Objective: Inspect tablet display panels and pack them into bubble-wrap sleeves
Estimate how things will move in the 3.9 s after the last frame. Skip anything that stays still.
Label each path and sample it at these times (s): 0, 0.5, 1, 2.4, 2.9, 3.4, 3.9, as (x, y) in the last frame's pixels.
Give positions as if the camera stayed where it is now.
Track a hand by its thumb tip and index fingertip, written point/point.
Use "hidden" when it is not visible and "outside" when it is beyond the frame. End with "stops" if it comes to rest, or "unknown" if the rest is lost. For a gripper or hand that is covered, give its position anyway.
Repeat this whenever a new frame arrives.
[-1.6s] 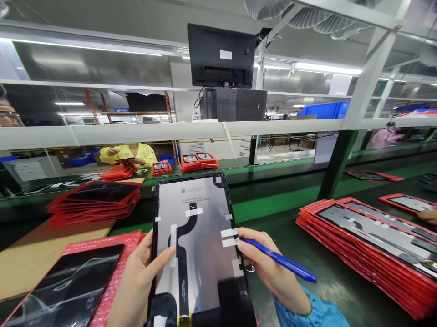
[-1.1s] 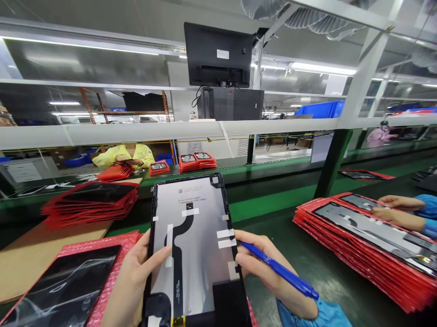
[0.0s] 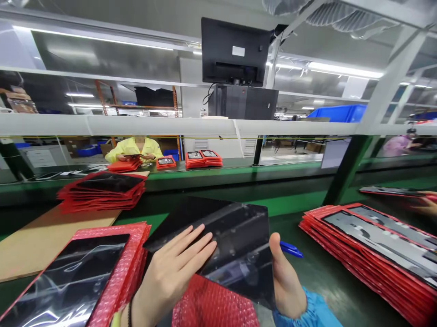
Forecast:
tablet display panel: (222, 250) (225, 259) (221, 251) (182, 255) (190, 258) stops
blue pen: (290, 249) (293, 274) (298, 285) (308, 302) (297, 301) (271, 303) (260, 286)
left hand: (190, 259)/(220, 248) (187, 247)/(188, 251) (161, 226)/(165, 226) (137, 230)/(124, 233) (144, 234)/(144, 245) (148, 242)/(157, 250) (144, 246)/(154, 253)
right hand: (272, 230)/(234, 233) (274, 267)/(238, 239) (270, 263)/(239, 233) (254, 280)/(243, 271) (242, 273)/(236, 273) (226, 305)/(219, 249) (221, 294)/(243, 237)

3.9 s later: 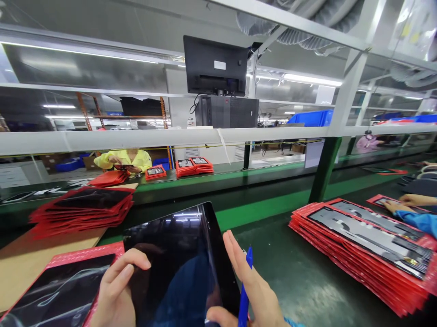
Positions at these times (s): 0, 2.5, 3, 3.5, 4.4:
tablet display panel: (181, 271) (235, 285) (225, 281) (224, 285) (227, 290)
blue pen: (246, 289) (288, 256) (275, 241) (275, 239) (275, 235)
right hand: (210, 303)/(227, 242) (265, 236)/(271, 226) (250, 226)/(253, 215) unknown

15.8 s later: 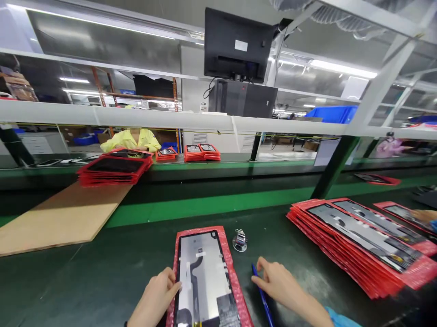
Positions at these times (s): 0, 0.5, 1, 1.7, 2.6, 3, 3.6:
tablet display panel: (203, 280) (206, 279) (206, 264) (201, 225) (197, 221) (197, 217) (200, 213)
blue pen: (262, 295) (240, 283) (234, 270) (261, 238) (275, 232) (266, 230) (261, 226)
left hand: (181, 283)/(176, 286) (184, 278)/(181, 277) (198, 256)/(199, 257) (188, 202)/(185, 193) (179, 203)/(175, 193) (180, 202)/(174, 192) (188, 205)/(184, 196)
right hand: (256, 279)/(258, 276) (236, 271)/(229, 267) (231, 270)/(225, 264) (258, 227)/(232, 223) (254, 224)/(247, 233) (236, 207)/(222, 218) (237, 200)/(231, 199)

